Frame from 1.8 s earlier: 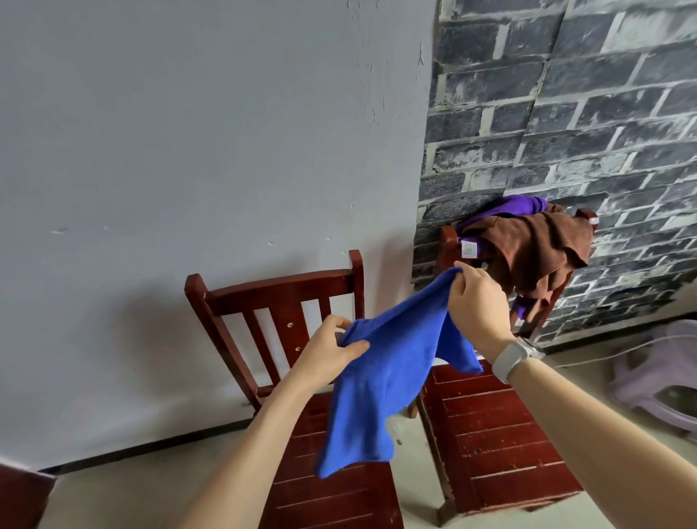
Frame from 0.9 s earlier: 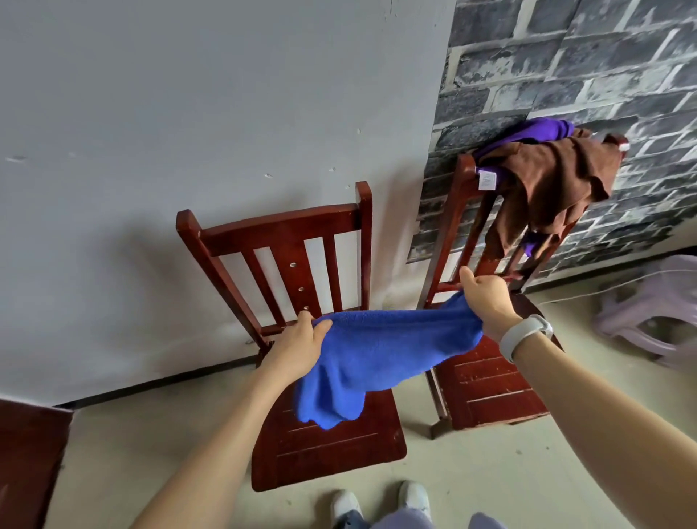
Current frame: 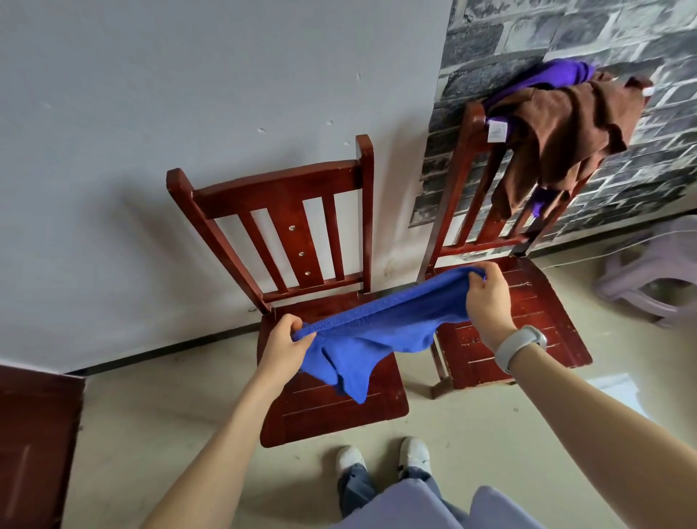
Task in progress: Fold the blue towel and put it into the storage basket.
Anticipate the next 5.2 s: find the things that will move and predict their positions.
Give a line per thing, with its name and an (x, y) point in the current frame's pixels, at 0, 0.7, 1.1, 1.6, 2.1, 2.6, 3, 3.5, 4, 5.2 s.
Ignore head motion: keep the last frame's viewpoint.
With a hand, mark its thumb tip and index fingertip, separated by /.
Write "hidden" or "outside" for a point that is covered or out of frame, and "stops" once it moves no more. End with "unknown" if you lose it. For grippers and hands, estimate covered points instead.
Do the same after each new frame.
blue towel: (381, 327) (373, 347) (368, 357) (360, 363) (364, 413) (349, 423) (332, 366) stops
left hand: (312, 329)/(303, 335) (302, 333)/(296, 340) (285, 366)/(268, 354) (271, 372)/(277, 357) (269, 432)/(268, 431) (250, 393)/(254, 404) (251, 325)/(251, 327) (296, 423)/(283, 430) (290, 445)/(284, 446) (274, 432)/(275, 444)
right hand: (476, 272)/(468, 267) (467, 285)/(465, 277) (466, 298)/(454, 296) (450, 326)/(442, 319) (458, 396)/(451, 395) (412, 360)/(412, 359) (388, 309)/(393, 296) (401, 411)/(408, 404) (401, 420)/(411, 417) (409, 416)/(413, 426)

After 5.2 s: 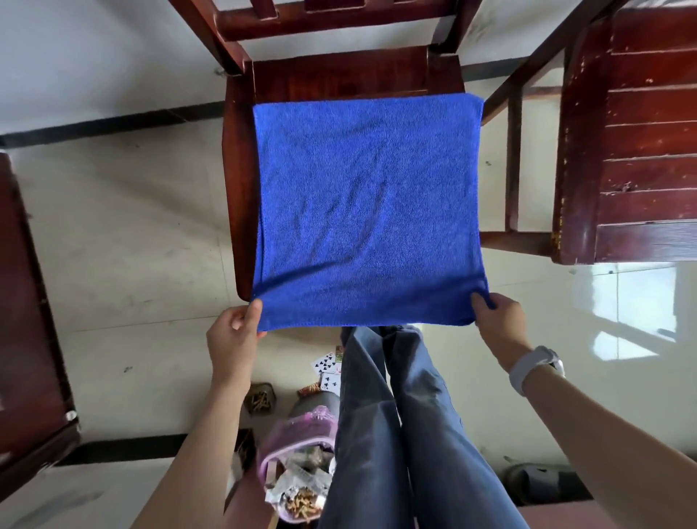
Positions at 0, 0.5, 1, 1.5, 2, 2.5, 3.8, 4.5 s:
blue towel: (369, 210) (376, 189) (471, 192) (534, 146) hidden hidden hidden (420, 432)
left hand: (254, 297)/(255, 318) (170, 228)/(163, 238) (53, 188)/(40, 113) outside unknown
right hand: (475, 297)/(484, 318) (588, 197)/(581, 232) outside outside unknown

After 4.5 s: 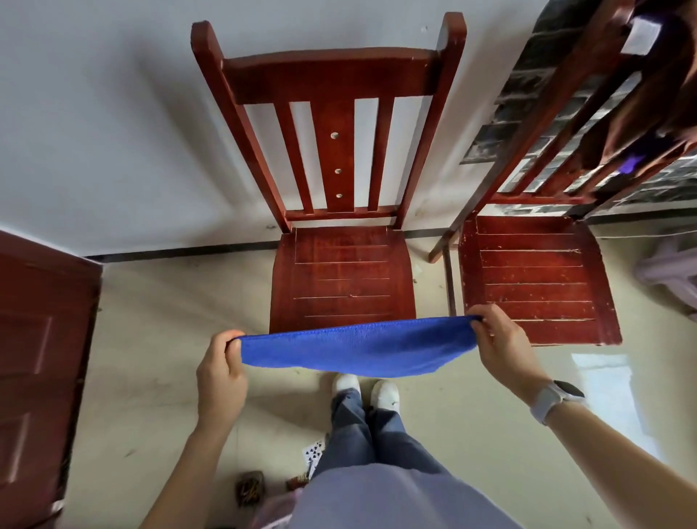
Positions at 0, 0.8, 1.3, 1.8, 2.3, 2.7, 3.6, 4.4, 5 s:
blue towel: (362, 347) (342, 286) (341, 281) (346, 296) (346, 301) (346, 300) (346, 300) (342, 299) (313, 300)
left hand: (234, 342)/(241, 335) (267, 231)/(274, 227) (271, 261)/(274, 261) (280, 319)/(281, 325) (287, 334)/(284, 337) (330, 307)/(331, 290) (322, 311)/(311, 291) (321, 312)/(313, 306) (293, 314)/(289, 320)
right hand: (476, 322)/(466, 315) (416, 227)/(410, 224) (408, 255)/(410, 257) (420, 318)/(416, 317) (411, 329)/(412, 331) (367, 306)/(363, 292) (406, 292)/(413, 291) (380, 283)/(381, 281) (316, 268)/(313, 258)

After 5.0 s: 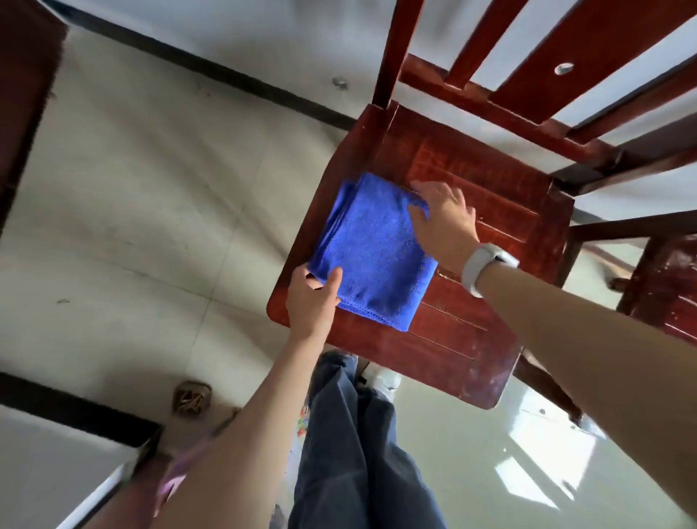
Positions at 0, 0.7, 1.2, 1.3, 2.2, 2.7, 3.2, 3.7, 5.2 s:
blue towel: (376, 251) (371, 256) (376, 254) (376, 254) (374, 255) (392, 267) (656, 520) outside outside
left hand: (335, 265)/(323, 267) (311, 272)/(307, 276) (309, 273)/(299, 251) (325, 267)/(320, 233) (336, 228)/(322, 226) (358, 240)/(347, 233) (638, 455)/(610, 400) outside outside
right hand: (413, 203)/(413, 180) (366, 187)/(373, 174) (362, 241)/(358, 210) (379, 256)/(377, 223) (413, 265)/(425, 266) (432, 283)/(435, 275) outside outside outside

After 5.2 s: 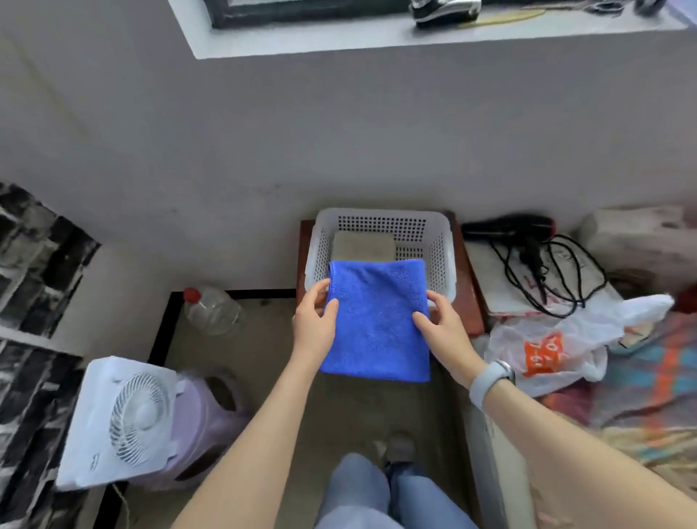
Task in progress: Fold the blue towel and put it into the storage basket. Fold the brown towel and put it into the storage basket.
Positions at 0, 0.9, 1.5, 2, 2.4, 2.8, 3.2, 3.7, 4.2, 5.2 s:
blue towel: (377, 320) (360, 258) (360, 260) (360, 260) (360, 260) hidden hidden hidden hidden hidden
left hand: (334, 300)/(334, 280) (346, 269)/(346, 243) (361, 256)/(350, 235) (310, 238)/(304, 229) (163, 473)/(147, 462) outside unknown
right hand: (414, 310)/(412, 290) (383, 267)/(391, 245) (371, 260)/(380, 242) (360, 239)/(351, 236) (243, 382)/(226, 381) outside unknown

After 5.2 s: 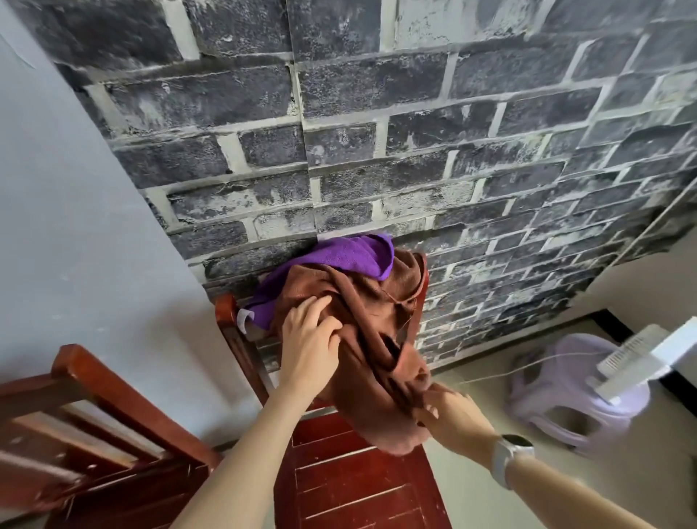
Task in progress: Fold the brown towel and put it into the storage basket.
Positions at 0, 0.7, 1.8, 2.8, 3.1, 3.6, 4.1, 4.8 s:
reddish-brown towel: (370, 365) (346, 441) (418, 402) outside outside (365, 520) (356, 498) (357, 501)
left hand: (334, 336)/(337, 334) (317, 370)/(323, 362) (340, 366)/(331, 369) outside outside (279, 492)/(278, 488) outside outside
right hand: (413, 402)/(419, 406) (359, 465)/(348, 424) (524, 364)/(511, 358) outside outside (425, 442)/(422, 435) outside outside

